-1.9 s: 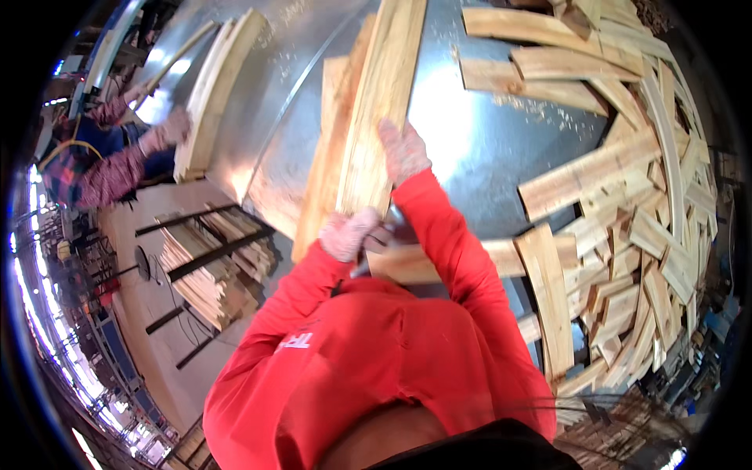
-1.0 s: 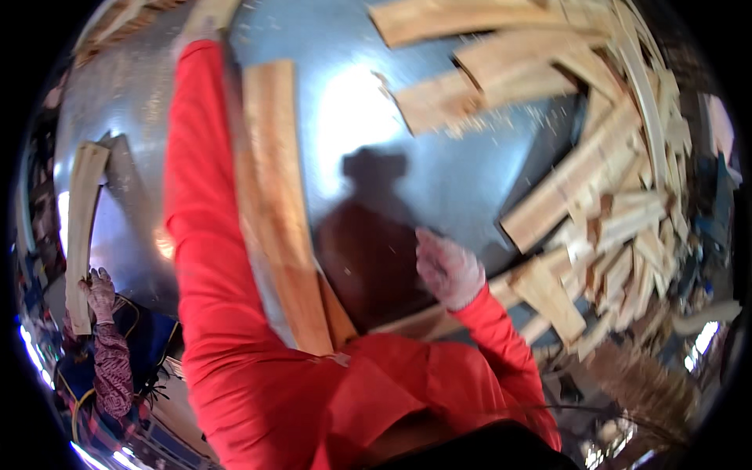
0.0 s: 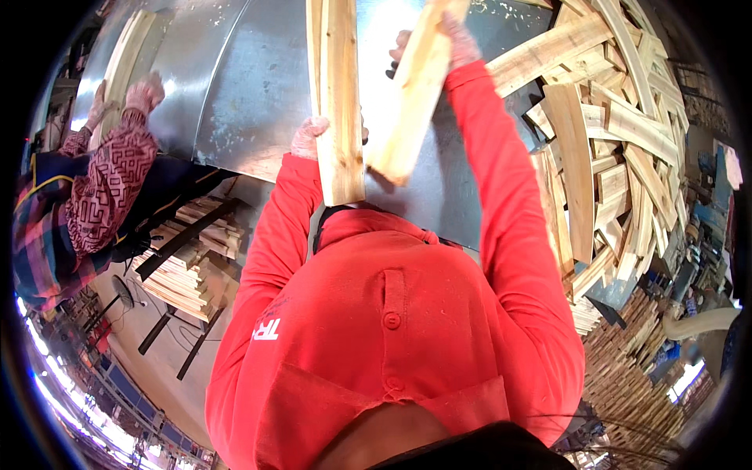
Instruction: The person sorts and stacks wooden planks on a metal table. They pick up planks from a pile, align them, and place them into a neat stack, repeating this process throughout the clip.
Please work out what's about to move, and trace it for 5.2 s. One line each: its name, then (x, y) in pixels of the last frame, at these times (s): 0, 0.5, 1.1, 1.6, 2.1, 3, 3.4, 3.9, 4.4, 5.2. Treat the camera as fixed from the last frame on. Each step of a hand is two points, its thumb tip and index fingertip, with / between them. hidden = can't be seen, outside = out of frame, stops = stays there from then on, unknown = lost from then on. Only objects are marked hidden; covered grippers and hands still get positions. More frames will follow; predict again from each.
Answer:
stack of curved planks: (340, 94) (338, 91) (324, 106) (329, 104) (336, 93) (341, 138) (372, 107) (383, 129) (395, 120) (293, 163)
long curved plank: (572, 164) (572, 164) (535, 217) (518, 280) (561, 224) (429, 7) (478, 112) hidden hidden hidden
yellowish wooden plank: hidden hidden hidden hidden hidden hidden (553, 200) (527, 179) (529, 148) (462, 137)
left hand: (329, 122)/(360, 110) (373, 152)/(347, 128) (334, 191)/(311, 165) (352, 187)/(328, 166) (359, 185)/(332, 164) (361, 236)/(336, 205) (407, 173)/(381, 147) (398, 162)/(391, 143) (422, 186)/(390, 153) (311, 199)/(299, 183)
right hand: (436, 14)/(411, 26) (398, 137)/(409, 113) (533, 237)/(535, 226) (484, 294)/(491, 277) (535, 255)/(550, 230) (457, 38)/(455, 46) (469, 148)/(442, 148) (554, 224)/(563, 193) (507, 118)/(503, 108) (409, 145)/(456, 104)

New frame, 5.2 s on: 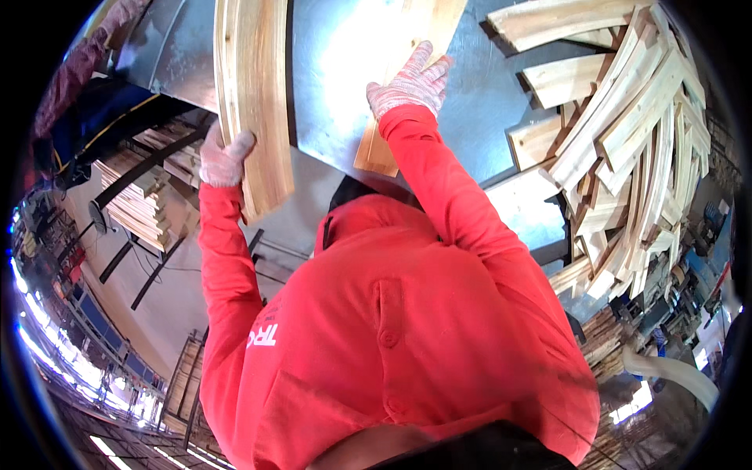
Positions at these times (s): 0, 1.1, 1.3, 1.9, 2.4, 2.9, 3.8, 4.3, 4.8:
stack of curved planks: (253, 94) (160, 40) outside (437, 21) (478, 52) (378, 24) (385, 46) (416, 2) outside
yellowish wooden plank: (411, 70) outside outside outside outside outside hidden hidden hidden
pair of pale planks: hidden hidden (608, 103) (608, 103) (612, 145) (467, 55) (429, 62) hidden hidden
left hand: (245, 132)/(239, 114) (181, 183)/(185, 145) (210, 153)/(212, 119) (359, 110)/(328, 56) (418, 128)/(376, 72) (338, 98)/(293, 51) (370, 100)/(309, 55) (374, 107)/(338, 50) (307, 55)/(285, 48)
right hand: (370, 84)/(437, 46) (267, 15)/(299, 7) outside (399, 93)/(453, 67) (584, 184)/(596, 144) (441, 136)/(465, 95) (404, 116)/(420, 92) (412, 87)/(399, 81) (340, 87)/(358, 51)

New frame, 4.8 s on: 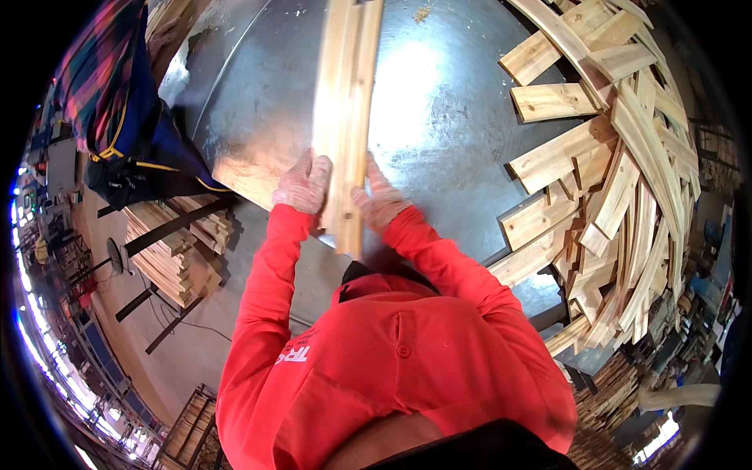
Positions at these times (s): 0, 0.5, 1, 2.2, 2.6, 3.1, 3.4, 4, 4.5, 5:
stack of curved planks: (349, 117) (291, 78) (302, 65) hidden hidden hidden hidden hidden hidden hidden
bunch of uneven planks: hidden (588, 100) (542, 101) (460, 170) (452, 229) (467, 171) (395, 150) (387, 137) (381, 116) (450, 195)
long pale plank: hidden hidden (648, 219) (643, 229) (563, 238) (488, 240) (497, 247) (434, 208) (416, 177) hidden
wide pale plank: hidden hidden hidden (653, 282) (653, 282) (653, 282) (655, 253) (498, 236) (482, 236) hidden
pinkish knotted plank: hidden hidden hidden (637, 231) (637, 231) (637, 231) (637, 231) (637, 231) (517, 193) (523, 184)
left hand: (327, 161)/(307, 149) (261, 174)/(223, 141) (475, 173)/(459, 148) (469, 197)/(452, 190) (428, 181)/(447, 188) (463, 205)/(461, 188) (451, 223)/(450, 207) (456, 222)/(447, 206) (445, 200)/(419, 182) (458, 199)/(437, 181)
right hand: (355, 190)/(369, 155) (606, 122)/(637, 91) (568, 177)/(598, 132) (582, 211)/(611, 193) (485, 213)/(507, 185) (598, 233)/(610, 222) (629, 256)/(645, 252) (491, 277)/(496, 244) (503, 250)/(515, 204) (497, 245)/(527, 190)

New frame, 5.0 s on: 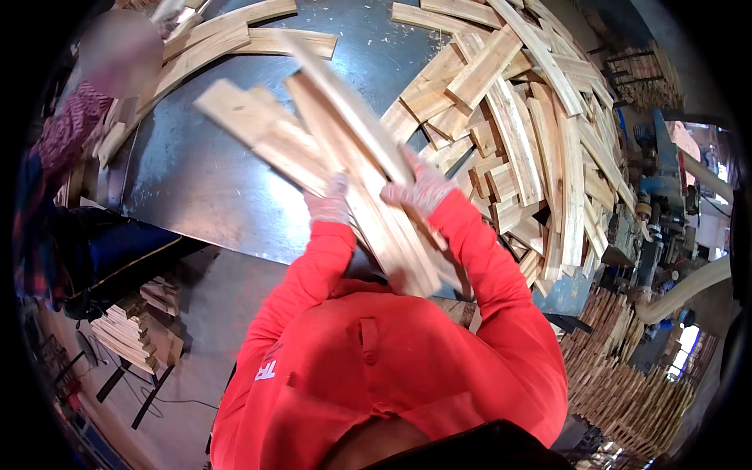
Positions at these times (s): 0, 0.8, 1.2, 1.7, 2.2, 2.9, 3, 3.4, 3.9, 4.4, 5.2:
bunch of uneven planks: (329, 170) (305, 133) (293, 149) (289, 164) (284, 171) (199, 128) (200, 130) stops
flat tan plank: hidden (390, 127) (327, 134) (376, 126) (379, 127) (383, 120) (386, 111) (436, 169) (319, 151) (287, 139) (289, 121)
few wide brownish planks: hidden hidden hidden hidden hidden hidden hidden (536, 103) (483, 36) (470, 74) (531, 187)
left hand: (339, 172)/(320, 166) (321, 178)/(275, 137) (300, 187)/(258, 146) (286, 173)/(250, 146) (274, 224)/(264, 210) (191, 203)/(168, 176) (189, 206)/(162, 182) (366, 192)/(355, 180) (298, 227)/(291, 221) (307, 185)/(277, 158) (432, 67)/(426, 40)
right hand: (381, 194)/(403, 143) (333, 171)/(349, 155) (306, 162)/(314, 147) (368, 142)/(403, 115) (275, 204)/(290, 186) (356, 159)/(405, 131) (369, 164)/(413, 127) (459, 181)/(452, 132) (493, 75)/(504, 36) (497, 109)/(501, 60) (558, 193)/(536, 166)

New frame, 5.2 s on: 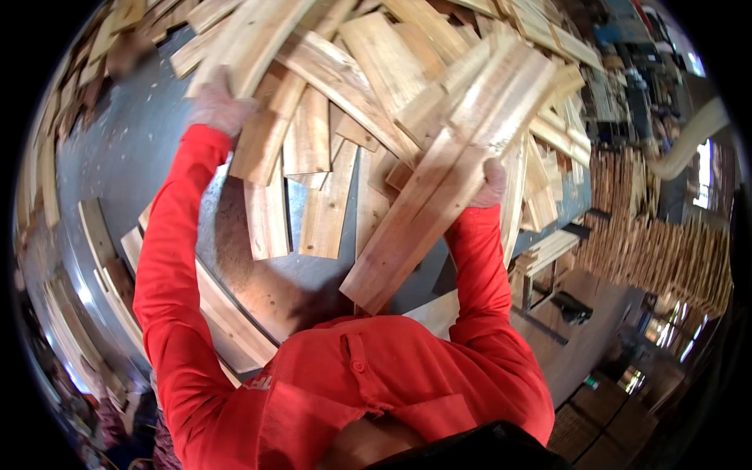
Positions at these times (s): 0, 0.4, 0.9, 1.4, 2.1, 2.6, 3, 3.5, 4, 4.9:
few wide brownish planks: (452, 176) (453, 175) (292, 212) (314, 300) hidden hidden hidden hidden hidden hidden
small bundle of planks: (253, 41) (258, 0) (264, 240) (254, 350) (220, 350) (211, 339) (217, 342) (194, 328) (159, 324) (199, 312)
left hand: (249, 97)/(224, 69) (260, 46)/(230, 13) (284, 268)/(286, 239) (258, 337)/(280, 308) (262, 345)/(278, 319) (232, 316)/(233, 309) (235, 317)/(224, 304) (242, 322)/(217, 315) (200, 362)/(175, 363) (237, 306)/(205, 307)
right hand: (497, 159)/(451, 124) (447, 236)/(423, 203) (275, 206)/(285, 179) (339, 288)/(304, 282) (107, 136)/(137, 82) (240, 279)/(236, 269) (242, 256)/(240, 254) (233, 314)/(221, 290) (339, 126)/(344, 64) (262, 344)/(246, 301)

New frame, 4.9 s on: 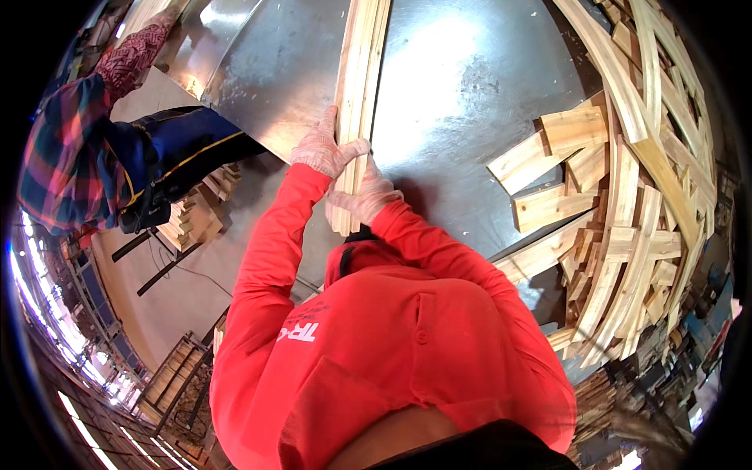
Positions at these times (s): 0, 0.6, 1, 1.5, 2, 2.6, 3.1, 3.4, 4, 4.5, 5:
small bundle of planks: (358, 106) (325, 49) (223, 164) stops
stack of wide planks: hidden outside (543, 21) (443, 146) (475, 210) (508, 244) (491, 267) (491, 293) (576, 271) (503, 189) (467, 153)
pale curved plank: hidden hidden hidden (618, 192) (602, 193) (571, 287) hidden hidden hidden hidden hidden
left hand: (366, 146)/(329, 107) (309, 130)/(290, 113) (311, 152)/(299, 135) (429, 181)/(437, 161) (472, 237)/(475, 228) (474, 315)/(479, 301) (473, 313)/(477, 298) (481, 330)/(488, 298) (509, 365)/(530, 329) (467, 220)/(462, 188) (420, 178)/(409, 176)
right hand: (330, 196)/(360, 150) outside (543, 75)/(552, 65) (610, 280)/(646, 279) (633, 212)/(663, 257) (528, 340)/(570, 331) (534, 343)/(576, 352) (532, 349)/(569, 339) (467, 364)/(527, 358) (447, 236)/(454, 208) (412, 210)/(485, 190)

